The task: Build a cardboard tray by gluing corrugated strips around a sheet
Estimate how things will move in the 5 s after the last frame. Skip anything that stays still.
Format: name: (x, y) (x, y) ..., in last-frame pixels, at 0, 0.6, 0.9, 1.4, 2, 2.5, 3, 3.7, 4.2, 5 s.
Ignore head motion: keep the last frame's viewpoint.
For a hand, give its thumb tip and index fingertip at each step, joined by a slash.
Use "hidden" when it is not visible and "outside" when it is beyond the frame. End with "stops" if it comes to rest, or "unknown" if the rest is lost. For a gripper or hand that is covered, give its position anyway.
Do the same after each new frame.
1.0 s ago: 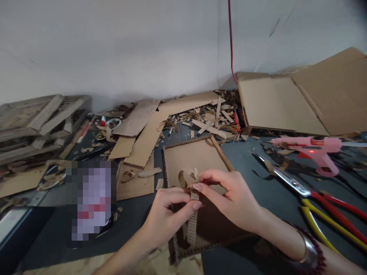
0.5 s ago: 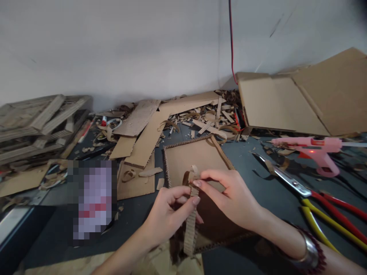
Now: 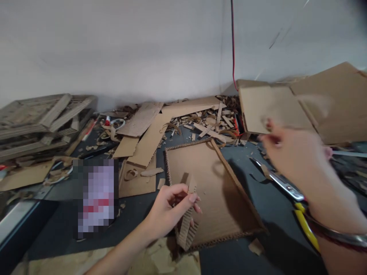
corrugated cardboard strip: (188, 212) (183, 218) (185, 219) (187, 219) (186, 207) (188, 211) (193, 211) (191, 212) (192, 213) (193, 214)
left hand: (198, 196)/(197, 208) (199, 199)/(198, 200) (200, 202)/(199, 204) (202, 203)/(202, 207) (198, 192)/(194, 191) (199, 196)/(197, 198) (200, 200)/(197, 202) (199, 202)/(196, 203) (199, 199)/(198, 208) (200, 198)/(201, 202)

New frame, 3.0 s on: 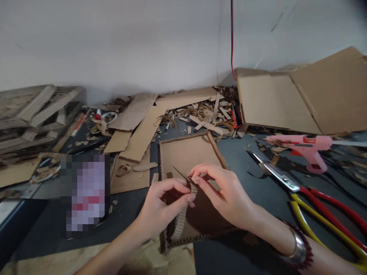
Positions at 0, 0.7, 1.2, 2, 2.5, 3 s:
right hand: (196, 179)/(190, 182) (195, 184)/(192, 190) (194, 183)/(194, 191) (190, 186)/(192, 190) (193, 180)/(196, 191) (196, 184)/(189, 187)

